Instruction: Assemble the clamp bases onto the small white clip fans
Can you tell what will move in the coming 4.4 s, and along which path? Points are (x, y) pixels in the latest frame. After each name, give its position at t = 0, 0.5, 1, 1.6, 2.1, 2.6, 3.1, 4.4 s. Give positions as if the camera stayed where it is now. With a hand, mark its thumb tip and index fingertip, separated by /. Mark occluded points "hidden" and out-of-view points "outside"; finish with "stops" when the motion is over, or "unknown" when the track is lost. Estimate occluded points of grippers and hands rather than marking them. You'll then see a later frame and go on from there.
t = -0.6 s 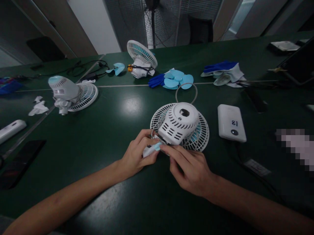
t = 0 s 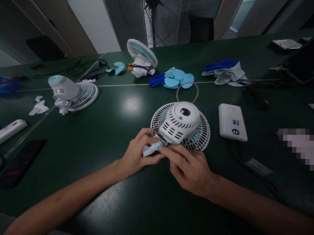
left hand: (160, 155)/(160, 142) (157, 150)/(160, 142) (160, 153)/(160, 142) (155, 148)/(161, 142) (160, 153)/(160, 142) (155, 149)/(160, 142) (159, 152)/(160, 142) (157, 151)/(160, 142)

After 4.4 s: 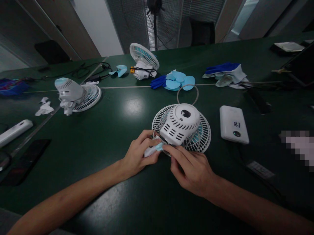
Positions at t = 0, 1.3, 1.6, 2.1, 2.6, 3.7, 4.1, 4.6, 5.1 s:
right hand: (173, 159)/(163, 147) (172, 161)/(159, 148) (172, 160)/(162, 148) (171, 162)/(162, 154) (173, 160)/(159, 148) (172, 161)/(159, 148) (173, 160)/(158, 148) (172, 161)/(159, 148) (173, 158)/(165, 149)

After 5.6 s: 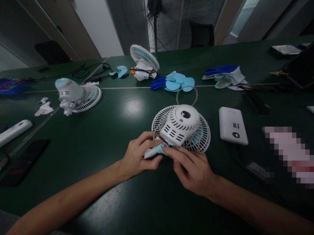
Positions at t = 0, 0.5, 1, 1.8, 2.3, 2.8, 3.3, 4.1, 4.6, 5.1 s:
small white fan with open motor back: (181, 128) (181, 128) (180, 128) (181, 128) (181, 128) (180, 128) (180, 128) (177, 128) (126, 93) (117, 87)
left hand: (160, 154)/(161, 144) (158, 152)/(162, 144) (155, 149)/(162, 143) (158, 152)/(163, 143) (155, 150)/(163, 144) (155, 149)/(162, 143) (162, 157)/(163, 145) (155, 141)/(152, 135) (116, 101)/(106, 99) (90, 99)/(81, 92)
right hand: (175, 162)/(162, 152) (173, 159)/(164, 149) (173, 162)/(162, 154) (174, 161)/(163, 150) (173, 161)/(163, 151) (171, 172)/(159, 165) (173, 161)/(162, 147) (169, 181)/(162, 180) stops

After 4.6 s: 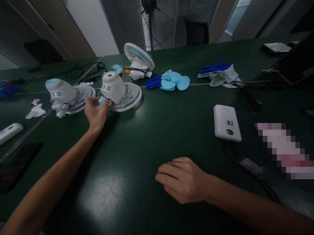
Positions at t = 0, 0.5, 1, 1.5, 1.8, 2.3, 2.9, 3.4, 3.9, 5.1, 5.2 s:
small white fan with open motor back: (120, 93) (111, 87) stops
small white fan with blue motor cap: (69, 96) (69, 96) (70, 94) (71, 94) (71, 94) (71, 94) (70, 97) (81, 116) (139, 133) (156, 126) (156, 126)
white plastic hinge bracket: (60, 112) hidden hidden hidden hidden hidden (79, 116) (97, 138) (134, 177) (140, 166) (141, 163)
small white knob screw: hidden hidden hidden hidden hidden hidden (91, 120) (91, 120) (91, 120) (180, 134) (178, 135)
left hand: (110, 101)/(100, 99) (83, 100)/(73, 93) (72, 107)/(60, 101) (77, 104)/(64, 98) (77, 103)/(69, 99) (79, 103)/(70, 100) (69, 106)/(64, 100) (87, 131)/(81, 130) (131, 160)/(135, 163) (134, 160)/(140, 156) (135, 167)/(141, 162)
right hand: (163, 181)/(158, 179) (164, 180)/(158, 179) (164, 179)/(157, 179) (164, 179)/(157, 178) (163, 179)/(157, 178) (164, 179)/(157, 178) (163, 178)/(157, 178) (163, 177)/(156, 176) (173, 146)/(167, 128) (180, 140)/(177, 131) (178, 141)/(174, 133)

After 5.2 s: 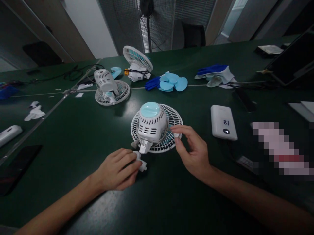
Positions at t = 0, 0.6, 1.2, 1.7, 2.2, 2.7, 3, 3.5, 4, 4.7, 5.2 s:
white plastic hinge bracket: (140, 163) (144, 168) (142, 164) (143, 162) (144, 158) (144, 155) (146, 156) (146, 156) (146, 155) (152, 157) (155, 158)
small white knob screw: (177, 135) (167, 151) (166, 155) (163, 158) (165, 156) (163, 156) (165, 152) stops
left hand: (135, 167)/(141, 162) (139, 178)/(145, 175) (133, 177)/(140, 177) (135, 177)/(142, 177) (138, 173)/(144, 173) (138, 168)/(146, 164) (143, 169)/(149, 165) (144, 166)/(145, 157) (142, 165)/(147, 163) (142, 173)/(151, 173) (144, 174)/(152, 175)
right hand: (177, 140)/(173, 132) (166, 156)/(160, 146) (165, 160)/(156, 153) (164, 161)/(156, 157) (164, 159)/(157, 154) (164, 160)/(157, 154) (165, 157)/(160, 150) (165, 158)/(158, 151) (166, 161)/(159, 154) (167, 156)/(159, 149) (167, 153)/(159, 145)

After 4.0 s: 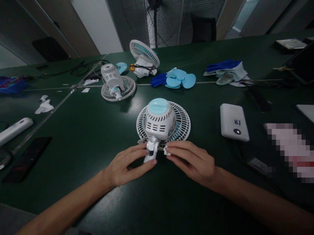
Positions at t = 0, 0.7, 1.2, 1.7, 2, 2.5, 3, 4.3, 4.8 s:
white plastic hinge bracket: (151, 152) (157, 154) (160, 155) (159, 155) (158, 155) (158, 155) (158, 155) (161, 156) (160, 156)
left hand: (147, 162)/(152, 160) (148, 170)/(156, 169) (149, 170)/(158, 172) (149, 178)/(158, 170) (148, 178)/(158, 169) (148, 179)/(158, 169) (148, 180)/(158, 169) (160, 156)/(164, 145) (162, 157)/(165, 147)
right hand: (172, 159)/(166, 151) (174, 154)/(166, 146) (173, 151)/(166, 143) (172, 155)/(167, 147) (170, 157)/(167, 148) (172, 153)/(168, 148) (171, 154)/(167, 148) (171, 153)/(170, 152) (170, 153)/(169, 154)

